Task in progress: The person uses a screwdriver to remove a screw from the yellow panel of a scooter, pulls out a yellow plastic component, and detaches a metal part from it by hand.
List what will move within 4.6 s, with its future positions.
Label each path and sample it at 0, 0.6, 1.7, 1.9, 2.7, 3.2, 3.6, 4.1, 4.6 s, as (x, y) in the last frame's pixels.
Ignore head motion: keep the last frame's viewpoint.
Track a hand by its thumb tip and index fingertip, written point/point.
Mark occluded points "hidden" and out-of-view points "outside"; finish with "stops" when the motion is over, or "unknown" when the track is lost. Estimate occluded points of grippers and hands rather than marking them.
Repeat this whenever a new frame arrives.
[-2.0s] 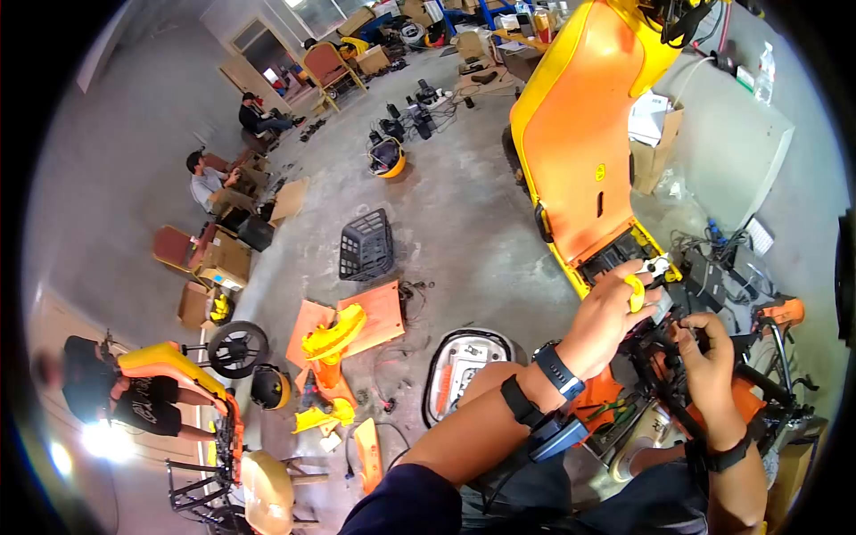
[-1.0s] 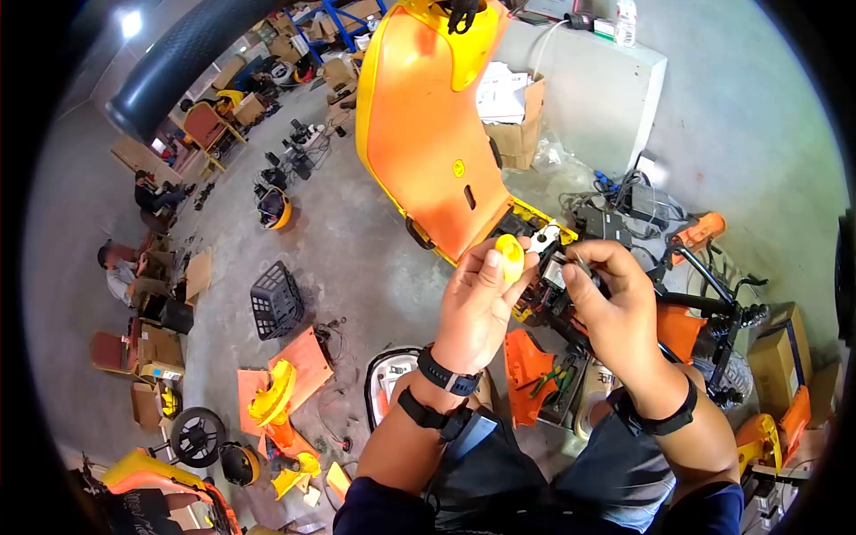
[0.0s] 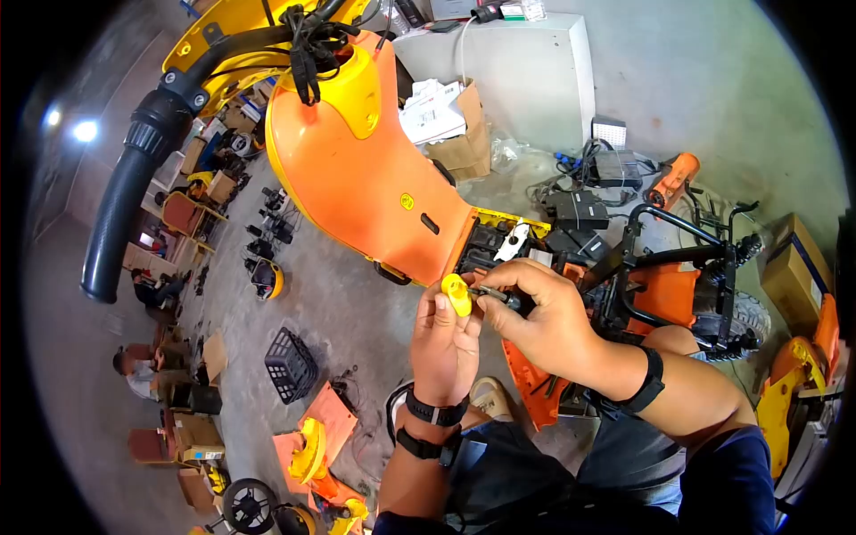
left hand: (437, 295)/(450, 274) (451, 304)/(460, 285) (451, 304)/(465, 282) (452, 304)/(465, 283) (451, 303)/(464, 283) (451, 305)/(465, 287) (451, 306)/(462, 285) stops

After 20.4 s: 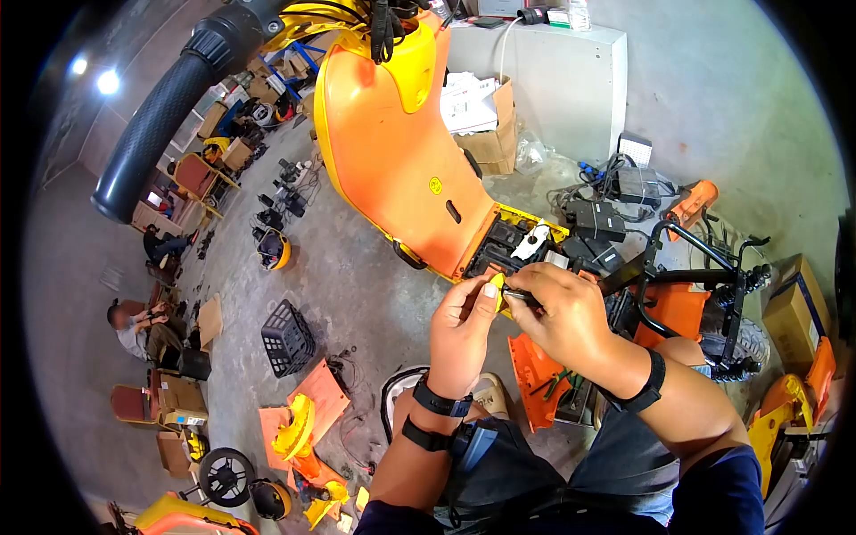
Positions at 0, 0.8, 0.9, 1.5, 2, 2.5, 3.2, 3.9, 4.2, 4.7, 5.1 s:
small yellow plastic component: (498, 286) (499, 284) (498, 284) (496, 287) (478, 287) (486, 288) (495, 291) stops
left hand: (487, 284)/(492, 273) (496, 289)/(495, 273) (496, 289)/(495, 273) (485, 286)/(492, 272) (457, 277)/(476, 266) (469, 279)/(484, 267) (480, 285)/(493, 276) (481, 285)/(492, 276) (483, 287)/(493, 275) (482, 284)/(491, 274) (489, 288)/(493, 272)

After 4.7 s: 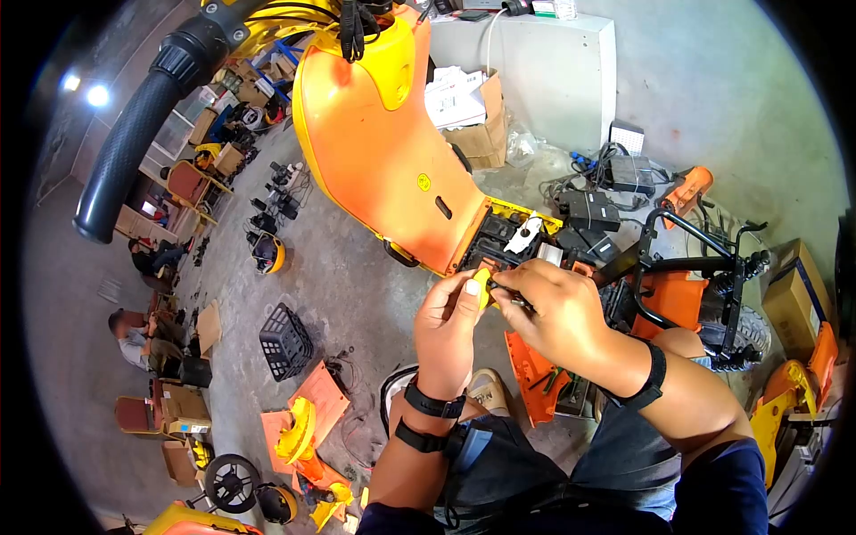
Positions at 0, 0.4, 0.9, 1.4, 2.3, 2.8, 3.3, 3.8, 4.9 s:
left hand: (469, 282)/(479, 270) (476, 285)/(481, 269) (476, 284)/(482, 272) (481, 287)/(484, 272) (486, 289)/(486, 273) (477, 286)/(481, 272) (472, 284)/(478, 271) (468, 282)/(477, 272) (479, 284)/(478, 269)

